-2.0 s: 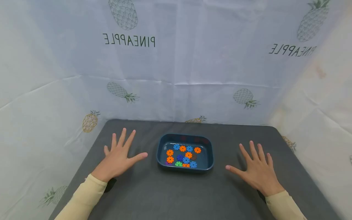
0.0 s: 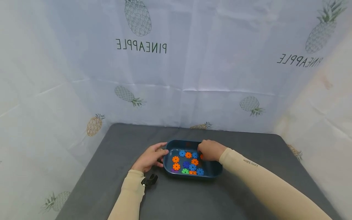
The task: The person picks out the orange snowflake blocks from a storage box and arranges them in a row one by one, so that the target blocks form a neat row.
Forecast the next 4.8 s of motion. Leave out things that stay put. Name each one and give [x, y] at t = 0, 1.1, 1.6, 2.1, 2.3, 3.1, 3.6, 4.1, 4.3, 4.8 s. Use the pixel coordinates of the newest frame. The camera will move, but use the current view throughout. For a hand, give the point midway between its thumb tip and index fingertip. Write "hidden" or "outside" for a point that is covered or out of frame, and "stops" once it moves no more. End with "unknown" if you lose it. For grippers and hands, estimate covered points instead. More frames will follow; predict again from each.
orange snowflake block: [202, 157] [201, 157] [201, 155] [204, 151] [206, 149] [223, 148] [223, 153] [223, 156] stops
right hand: [202, 159] [202, 157] [202, 159] [204, 155] [205, 152] [222, 149] [223, 153] [222, 157] stops

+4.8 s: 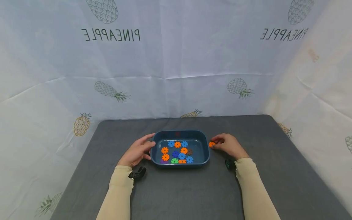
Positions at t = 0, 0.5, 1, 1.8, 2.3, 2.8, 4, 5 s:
orange snowflake block: [184, 151] [184, 151] [184, 151] [182, 150] [182, 149] [182, 143] [214, 137] [218, 143]
right hand: [213, 144] [205, 134] [183, 144] [181, 153] [181, 152] [181, 146] [214, 138] [219, 144]

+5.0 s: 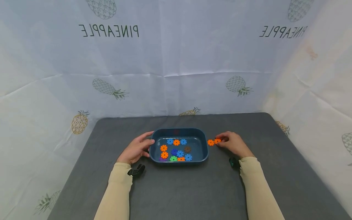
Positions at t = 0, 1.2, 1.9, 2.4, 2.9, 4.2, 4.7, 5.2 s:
orange snowflake block: [177, 142] [177, 142] [177, 142] [175, 143] [175, 144] [175, 141] [178, 138] [196, 134]
right hand: [218, 142] [211, 134] [174, 142] [172, 146] [174, 147] [172, 146] [177, 141] [195, 137]

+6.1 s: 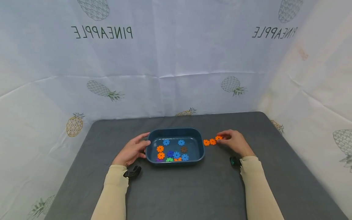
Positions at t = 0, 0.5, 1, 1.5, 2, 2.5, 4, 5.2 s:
orange snowflake block: [178, 159] [178, 159] [178, 159] [178, 159] [178, 159] [178, 159] [176, 157] [185, 138]
right hand: [218, 139] [219, 141] [219, 140] [205, 132] [178, 147] [176, 162] [172, 159] [183, 140]

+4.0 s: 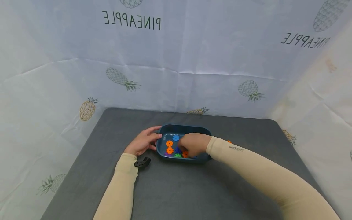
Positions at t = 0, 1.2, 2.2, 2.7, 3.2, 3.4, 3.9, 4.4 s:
orange snowflake block: [185, 154] [199, 137] [237, 141] [237, 142] [237, 142] [237, 142] hidden hidden
right hand: [183, 156] [198, 139] [237, 142] [237, 143] [237, 143] [237, 143] [224, 135] [186, 139]

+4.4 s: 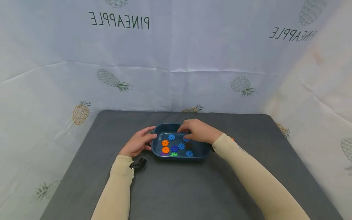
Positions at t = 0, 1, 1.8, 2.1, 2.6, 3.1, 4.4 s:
orange snowflake block: [166, 150] [165, 150] [165, 147] [166, 140] [173, 137] [186, 132] [238, 135]
right hand: [181, 137] [162, 152] [163, 151] [164, 144] [170, 141] [186, 134] [238, 136]

